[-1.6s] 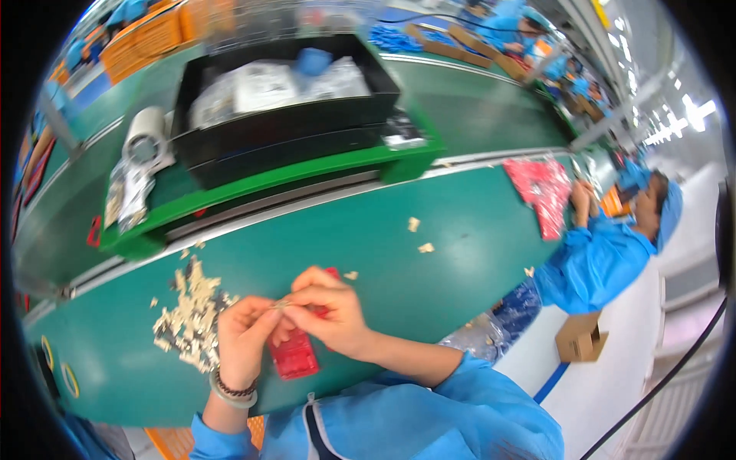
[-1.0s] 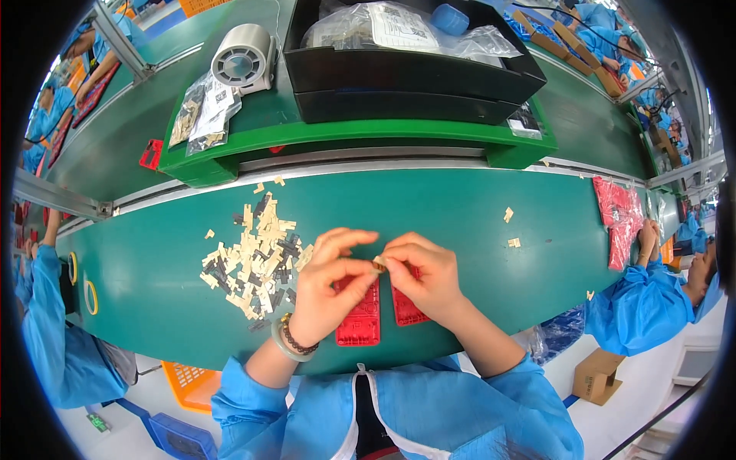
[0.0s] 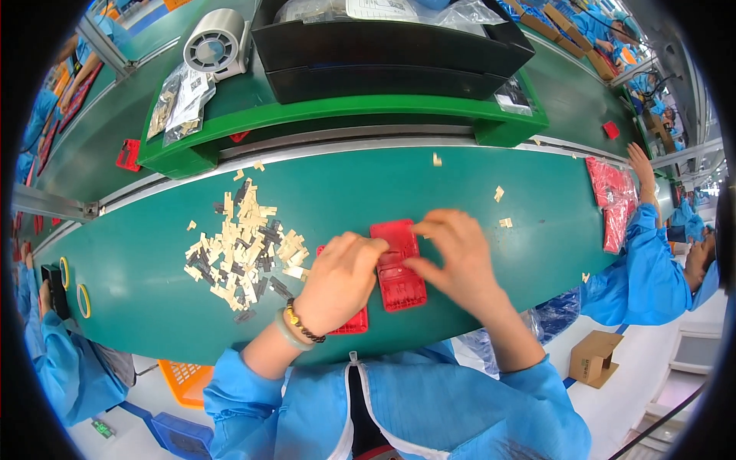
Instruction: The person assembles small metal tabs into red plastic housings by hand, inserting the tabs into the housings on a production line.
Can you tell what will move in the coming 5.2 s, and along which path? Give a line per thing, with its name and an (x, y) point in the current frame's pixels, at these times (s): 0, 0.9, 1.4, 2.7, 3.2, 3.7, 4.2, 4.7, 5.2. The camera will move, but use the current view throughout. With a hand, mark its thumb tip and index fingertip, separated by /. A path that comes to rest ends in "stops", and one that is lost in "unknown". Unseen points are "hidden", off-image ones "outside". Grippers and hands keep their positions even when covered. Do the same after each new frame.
red plastic housing: (398, 266) (400, 262) (404, 267) (400, 206) hidden hidden hidden hidden hidden
small black tab with cream backing: (385, 250) (396, 227) (390, 226) hidden hidden hidden hidden hidden hidden
small black tab with cream backing: hidden hidden hidden hidden (332, 236) (336, 236) (343, 265) (356, 274) (332, 250)
left hand: (366, 263)/(381, 239) (401, 278)/(396, 251) (400, 277)/(397, 253) (251, 269)/(249, 262) (330, 246)/(325, 226) (333, 252)/(342, 249) (340, 274)/(342, 272) (345, 278)/(342, 270) (323, 257)/(321, 248)
right hand: (420, 249)/(421, 233) (403, 223)/(406, 226) (399, 228)/(404, 226) (410, 250)/(400, 214) (340, 249)/(332, 224) (343, 243)/(344, 221) (347, 254)/(339, 260) (365, 266)/(370, 256) (379, 275)/(385, 268)

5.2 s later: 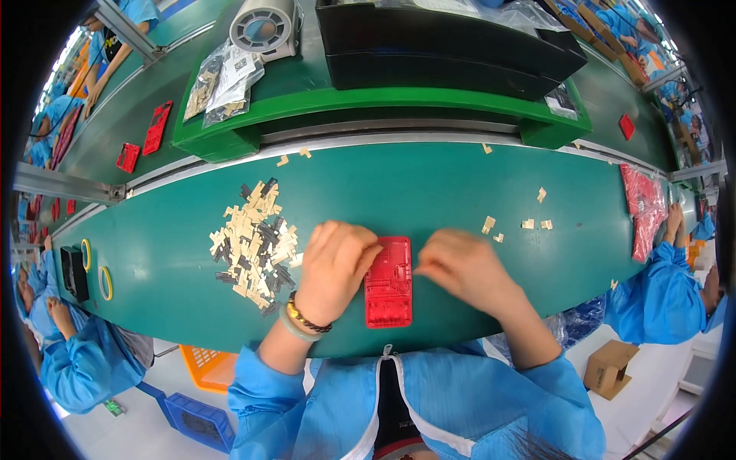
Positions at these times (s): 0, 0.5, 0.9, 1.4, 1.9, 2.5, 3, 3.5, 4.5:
small black tab with cream backing: (381, 243) (390, 229) (392, 241) (387, 241) (395, 241) hidden hidden hidden hidden
clear plastic bag for red housings: (645, 235) (645, 235) (645, 235) (645, 235) (645, 235) (645, 235) (645, 235) (643, 225) (535, 235)
left hand: (370, 249)/(371, 240) (355, 257)/(364, 232) (394, 293)/(389, 270) (391, 293)/(390, 265) (390, 291)/(392, 260) (390, 265)/(394, 229) (405, 200)/(388, 146) (563, 257)/(570, 205) (513, 265)/(507, 174)
right hand: (424, 270)/(432, 263) (400, 234)/(405, 231) (399, 236)/(404, 241) (394, 239)/(401, 241) (409, 258)/(414, 242) (410, 329)/(407, 319) (448, 207)/(451, 170) (632, 235)/(651, 238) (539, 257)/(553, 210)

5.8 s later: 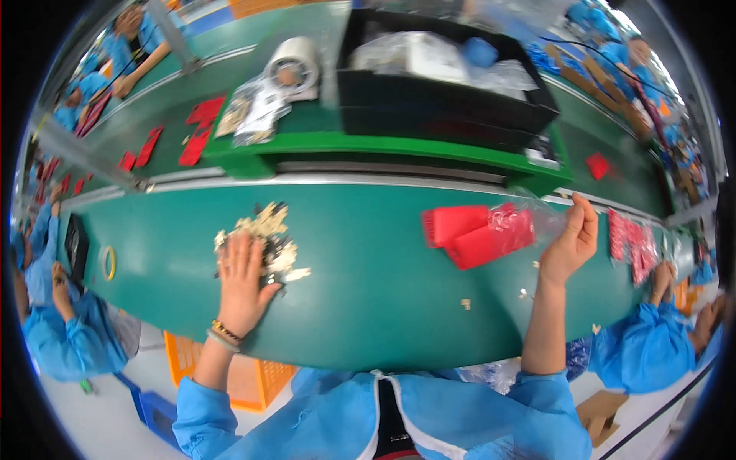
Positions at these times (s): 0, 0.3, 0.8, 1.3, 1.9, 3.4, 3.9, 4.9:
clear plastic bag for red housings: (523, 219) (525, 212) (366, 298) (382, 280) (352, 293) (365, 305) (379, 333) hidden
clear plastic bag for red housings: (619, 236) (619, 236) (619, 236) (618, 234) (463, 248) (431, 295) (404, 314) (412, 334)
left hand: (279, 291)/(256, 243) (405, 302)/(396, 223) (356, 281)/(368, 279) (392, 274)/(400, 258) (389, 269)/(385, 223) (378, 258)/(379, 241) (403, 251)/(405, 249) (499, 367)/(506, 356)
right hand: (573, 207)/(569, 196) (490, 233)/(492, 220) (602, 230)/(625, 224) (611, 248)/(618, 244) (511, 257)/(483, 233) (491, 281)/(450, 262) (451, 303)/(449, 307) (341, 344)/(328, 314)

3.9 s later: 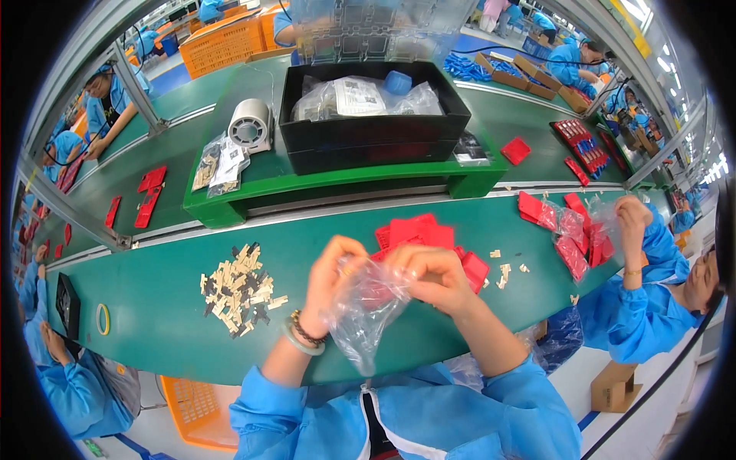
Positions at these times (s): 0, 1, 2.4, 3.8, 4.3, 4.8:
clear plastic bag for red housings: (370, 305) (326, 364) (515, 355) (553, 346) (564, 330) (549, 308)
left hand: (364, 259)/(366, 257) (464, 333)/(464, 319) (411, 406)/(428, 394) (379, 307)/(384, 260) (530, 347)/(542, 311) (505, 303)/(507, 299)
right hand: (409, 290)/(409, 295) (329, 358)/(313, 332) (535, 340)/(542, 332) (532, 341)/(534, 344) (578, 350)/(577, 342) (559, 328)/(557, 312)

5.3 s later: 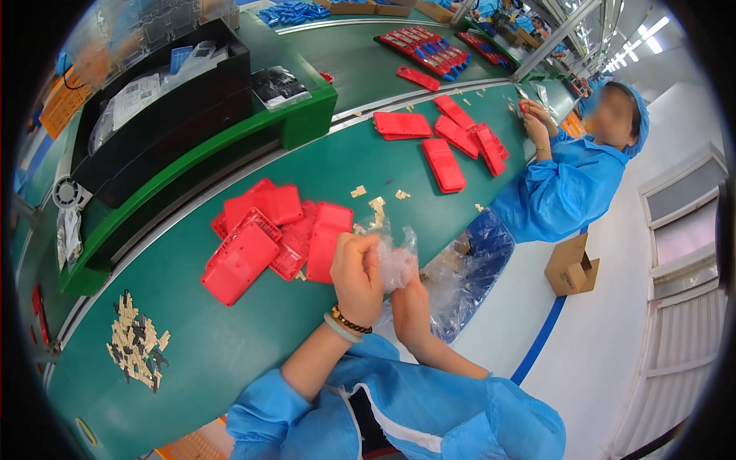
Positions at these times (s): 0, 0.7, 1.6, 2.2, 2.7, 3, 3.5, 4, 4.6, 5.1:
clear plastic bag for red housings: (394, 262) (403, 285) (390, 330) (432, 293) hidden hidden hidden hidden hidden hidden
red plastic housing: (240, 263) (240, 263) (240, 263) (240, 263) (240, 263) (241, 264) (256, 377) (224, 347) (229, 324) (229, 317)
red plastic housing: hidden hidden hidden hidden hidden hidden (240, 301) (260, 264) stops
small black tab with cream backing: hidden hidden hidden hidden (168, 341) (168, 341) (168, 341) (215, 384) (245, 356) (239, 356)
left hand: (371, 246)/(372, 238) (369, 270)/(374, 271) (383, 299)/(387, 312) (289, 385)/(290, 366) (284, 432)/(286, 414) (245, 302)/(218, 259) (195, 353)/(179, 329) (239, 409)/(212, 393) (247, 364)/(240, 360) (236, 357)/(239, 348)
right hand: (393, 278)/(390, 254) (423, 285)/(404, 271) (412, 323)/(384, 323) (405, 300)/(399, 293) (313, 283)/(301, 256) (285, 274)/(254, 232) (286, 289)/(258, 275) (246, 373)/(217, 355) (276, 344)/(245, 326) (254, 351)/(241, 347)

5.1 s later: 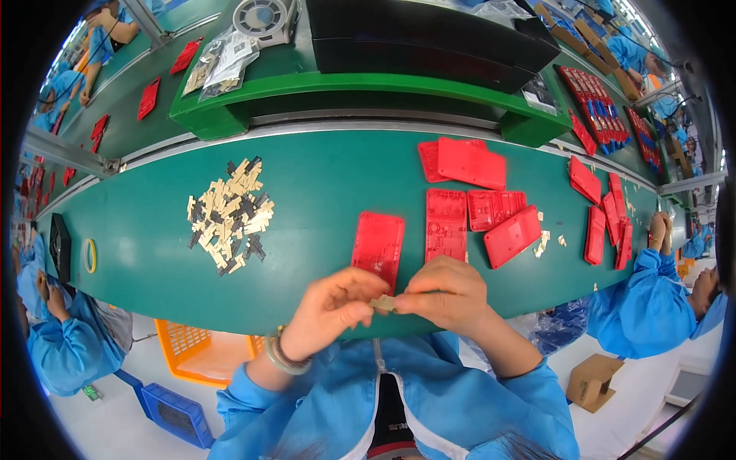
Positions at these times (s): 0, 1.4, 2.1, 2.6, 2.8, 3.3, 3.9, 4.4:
red plastic housing: (376, 253) (376, 253) (376, 253) (379, 263) (367, 290) (374, 295) stops
small black tab with cream backing: (384, 304) (419, 307) (433, 299) (404, 241) (388, 238) (359, 256) stops
left hand: (377, 301)/(380, 293) (404, 307)/(409, 302) (412, 301)/(422, 293) (372, 258)/(383, 221) (369, 316)/(371, 276) (375, 318)/(368, 280) (375, 317)/(369, 281) (372, 313)/(364, 278)
right hand: (398, 305)/(395, 297) (490, 265)/(501, 245) (443, 313)/(452, 301) (413, 246)/(416, 238) (397, 242)/(394, 235) (368, 252)/(373, 253) (367, 256)/(372, 255) (374, 265)/(375, 249)

